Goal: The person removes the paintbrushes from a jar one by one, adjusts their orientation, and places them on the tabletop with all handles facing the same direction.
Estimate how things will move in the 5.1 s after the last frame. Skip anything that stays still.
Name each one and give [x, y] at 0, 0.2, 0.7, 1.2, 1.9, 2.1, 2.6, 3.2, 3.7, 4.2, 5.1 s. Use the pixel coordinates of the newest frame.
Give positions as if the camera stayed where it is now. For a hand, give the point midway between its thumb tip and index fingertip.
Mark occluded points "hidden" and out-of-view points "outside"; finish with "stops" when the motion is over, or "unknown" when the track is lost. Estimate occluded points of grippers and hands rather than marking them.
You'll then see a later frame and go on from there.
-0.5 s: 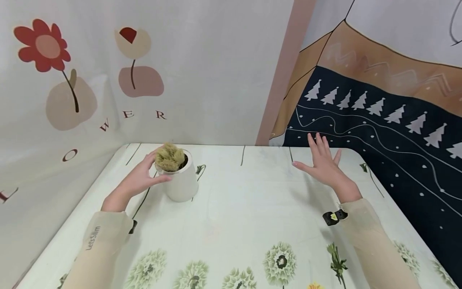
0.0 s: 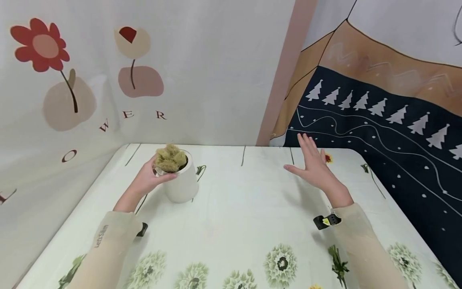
wide paintbrush with orange handle: hidden hidden hidden hidden hidden hidden hidden [175, 162] [173, 165] [175, 164] [185, 143]
right hand: [286, 149] [276, 150] [249, 152] [236, 154] [199, 161] [188, 163] [162, 168] [167, 159] [168, 157] [173, 147] [189, 123]

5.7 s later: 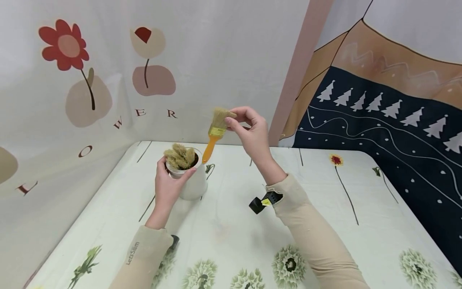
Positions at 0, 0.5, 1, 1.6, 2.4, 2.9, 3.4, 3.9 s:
wide paintbrush with orange handle: [215, 136] [226, 139] [233, 144] [237, 150] [235, 166] [234, 178] [231, 185] [229, 191]
right hand: [220, 117] [232, 121] [237, 129] [241, 134] [239, 143] [236, 154] [231, 162] [228, 167]

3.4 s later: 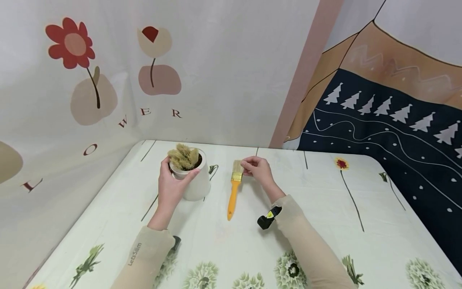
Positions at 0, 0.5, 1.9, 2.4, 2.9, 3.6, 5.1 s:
right hand: [235, 163] [231, 169] [233, 170] [233, 171] [234, 169] [233, 163] [208, 153]

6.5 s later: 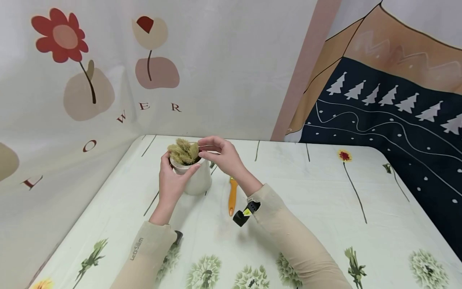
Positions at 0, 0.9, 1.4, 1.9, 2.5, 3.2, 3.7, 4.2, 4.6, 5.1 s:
narrow paintbrush with orange handle: hidden [194, 154] [194, 155] [194, 156] [195, 156] [198, 154] [203, 146] [208, 141] [212, 140] [221, 140]
right hand: [192, 148] [189, 154] [189, 156] [189, 155] [190, 149] [197, 139] [205, 131] [213, 127] [218, 125] [228, 125]

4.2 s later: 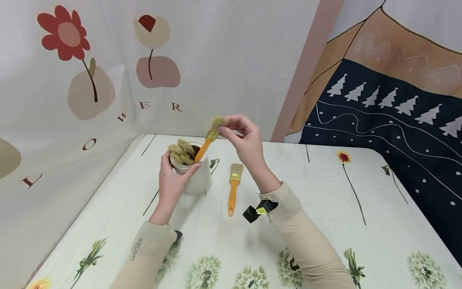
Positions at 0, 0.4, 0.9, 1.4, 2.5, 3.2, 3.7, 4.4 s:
narrow paintbrush with orange handle: [209, 140] [213, 138] [222, 139] [230, 144] [241, 162] [247, 175] [247, 184] [247, 187]
right hand: [215, 125] [219, 124] [229, 124] [236, 128] [245, 144] [248, 154] [248, 162] [245, 167]

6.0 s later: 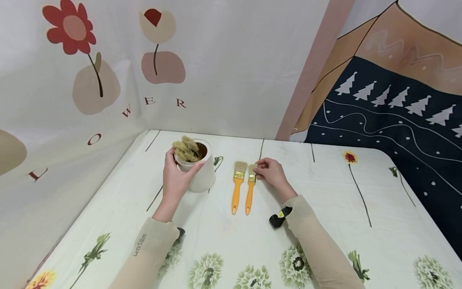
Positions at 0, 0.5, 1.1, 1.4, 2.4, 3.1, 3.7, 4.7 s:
right hand: [248, 167] [250, 163] [245, 156] [240, 153] [220, 152] [205, 151] [189, 158] [187, 155]

